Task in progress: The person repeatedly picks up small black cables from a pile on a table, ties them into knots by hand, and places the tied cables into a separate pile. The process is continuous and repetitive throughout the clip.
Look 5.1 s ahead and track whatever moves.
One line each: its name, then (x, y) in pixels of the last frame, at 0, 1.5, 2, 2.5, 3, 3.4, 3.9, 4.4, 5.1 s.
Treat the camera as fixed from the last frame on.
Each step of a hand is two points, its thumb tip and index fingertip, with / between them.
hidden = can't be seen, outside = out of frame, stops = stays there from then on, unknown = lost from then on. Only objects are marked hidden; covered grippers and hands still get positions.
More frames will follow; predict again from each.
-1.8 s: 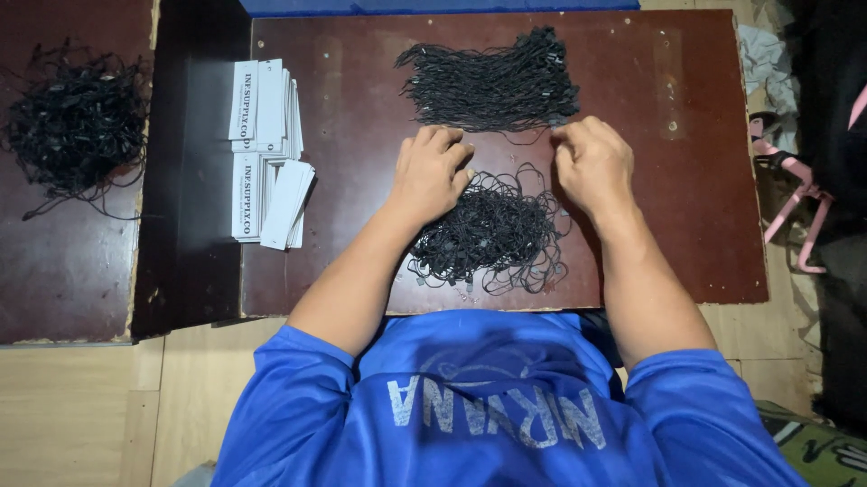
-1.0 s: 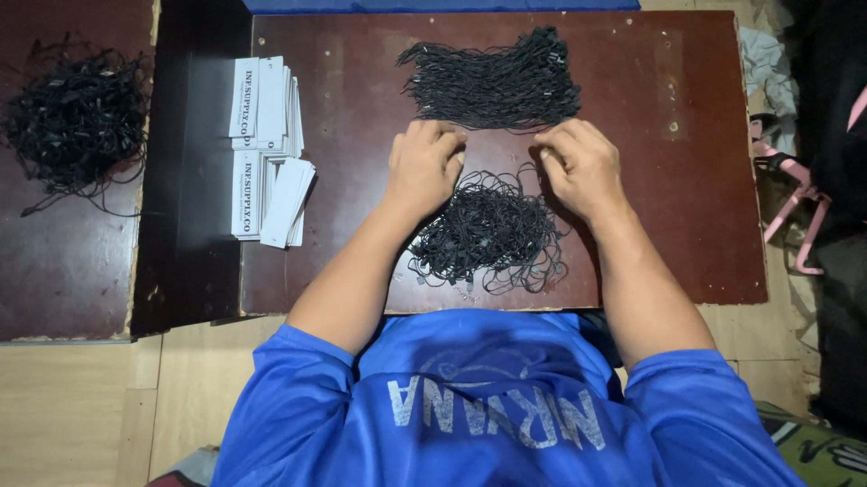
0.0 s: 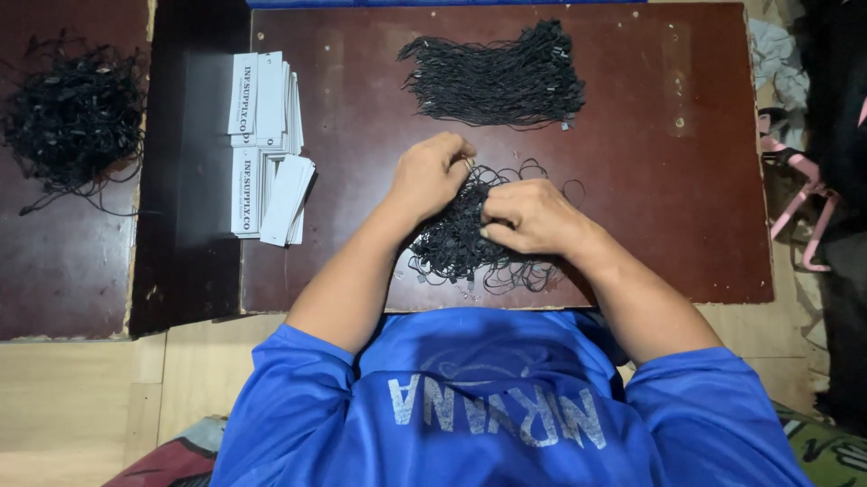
thin black cable: (478, 170) (508, 174) (517, 180) (520, 145) (501, 141) (497, 143) (496, 141) (497, 129) (498, 125)
left hand: (467, 160)/(468, 152) (482, 199)/(492, 198) (512, 200)/(512, 195) (475, 166)/(477, 173) (441, 141)/(431, 138) (439, 144)/(432, 142) (435, 141)/(429, 140) (437, 130)/(434, 123) (463, 150)/(467, 135)
right hand: (485, 231)/(494, 223) (530, 162)/(521, 160) (530, 165)/(528, 159) (576, 122)/(576, 125) (571, 134)/(576, 132) (572, 136)/(577, 138) (566, 142)/(559, 138) (571, 132)/(563, 128) (541, 151)/(538, 139)

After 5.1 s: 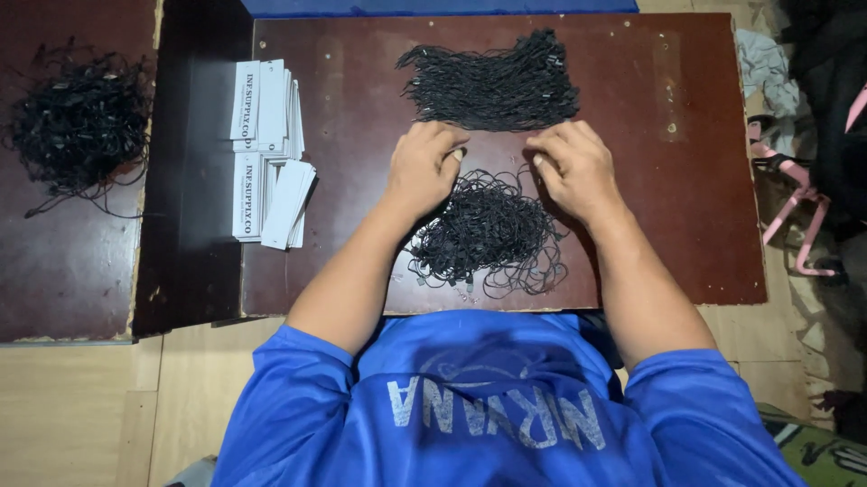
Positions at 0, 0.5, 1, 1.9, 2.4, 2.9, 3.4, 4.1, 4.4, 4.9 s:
thin black cable: hidden hidden (493, 180) (510, 177) (506, 171) (504, 156) (519, 158) (505, 138) (499, 138) (496, 146)
left hand: (460, 155)/(464, 141) (462, 180)/(460, 176) (492, 179)/(480, 170) (495, 189)/(494, 187) (490, 184)/(485, 183) (475, 161)/(474, 166) (484, 184)/(474, 187) (451, 145)/(452, 142) (435, 141)/(434, 134) (436, 147)/(432, 139)
right hand: (537, 156)/(534, 144) (512, 179)/(514, 176) (500, 195)/(492, 162) (521, 171)/(519, 161) (529, 167)/(523, 153) (535, 157)/(531, 145) (558, 140)/(560, 133) (568, 134)/(571, 126) (565, 137)/(566, 130) (566, 141)/(563, 132)

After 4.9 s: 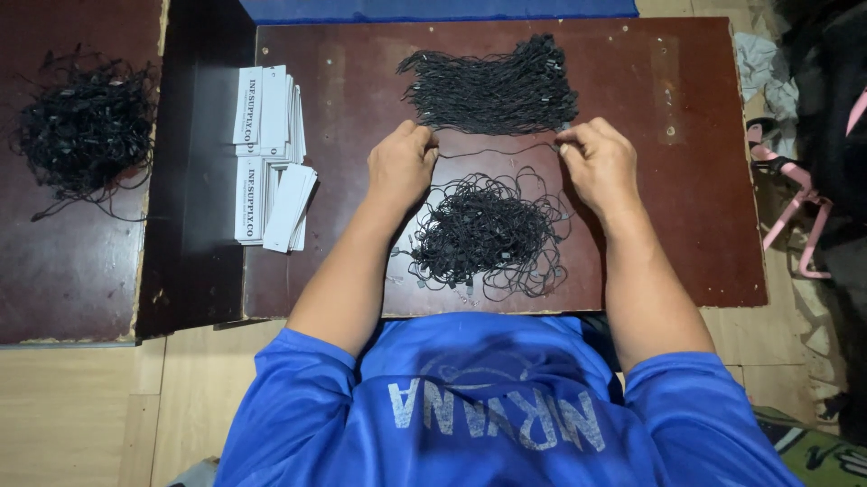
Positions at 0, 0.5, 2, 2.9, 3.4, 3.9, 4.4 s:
left hand: (437, 151)/(433, 143) (418, 148)/(423, 142) (444, 158)/(448, 140) (449, 164)/(450, 159) (467, 193)/(463, 183) (462, 175)/(458, 170) (447, 152)/(450, 141)
right hand: (565, 145)/(562, 136) (568, 145)/(561, 138) (551, 152)/(551, 140) (553, 154)/(549, 150) (543, 158)/(545, 150) (494, 202)/(500, 196) (489, 217)/(490, 208)

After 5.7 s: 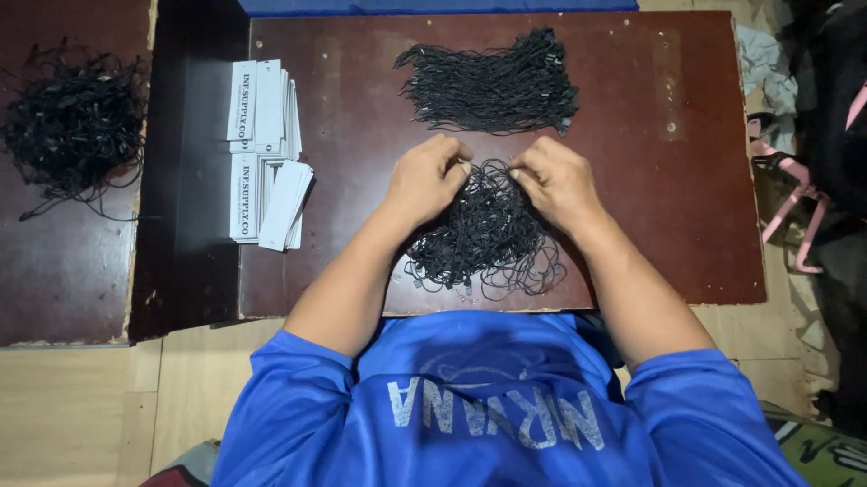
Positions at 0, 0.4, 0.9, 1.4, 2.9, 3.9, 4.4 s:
left hand: (466, 166)/(465, 157) (484, 193)/(484, 181) (483, 194)/(481, 184) (482, 184)/(476, 174) (464, 162)/(468, 155) (467, 159)/(466, 151) (468, 161)/(473, 151)
right hand: (512, 172)/(517, 164) (515, 171)/(523, 166) (528, 171)/(531, 165) (523, 165)/(528, 155) (533, 159)/(532, 152) (511, 196)/(509, 188) (510, 190)/(508, 182)

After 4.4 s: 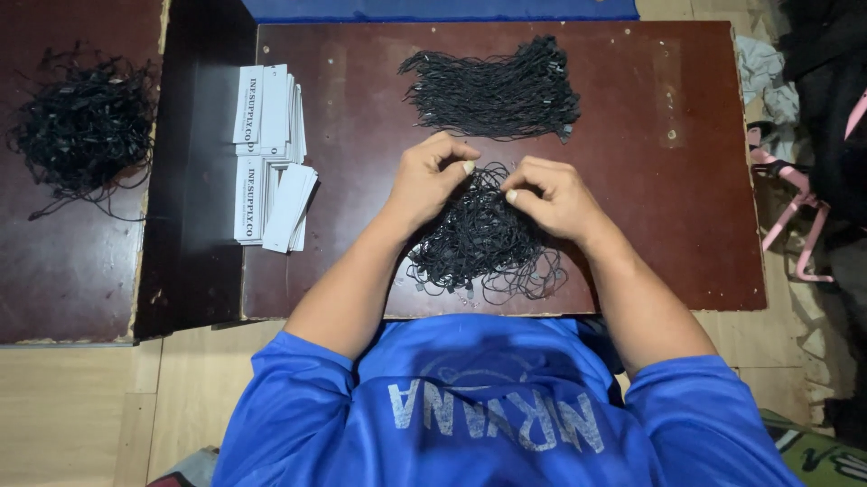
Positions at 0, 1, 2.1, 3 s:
thin black cable: (489, 169) (493, 170) (489, 179) (510, 146)
left hand: (470, 165)/(475, 156) (483, 174)/(482, 168) (504, 205)/(505, 181) (474, 163)/(480, 168)
right hand: (511, 195)/(509, 187) (504, 190)/(506, 170) (507, 184)/(504, 177) (560, 136)/(557, 139)

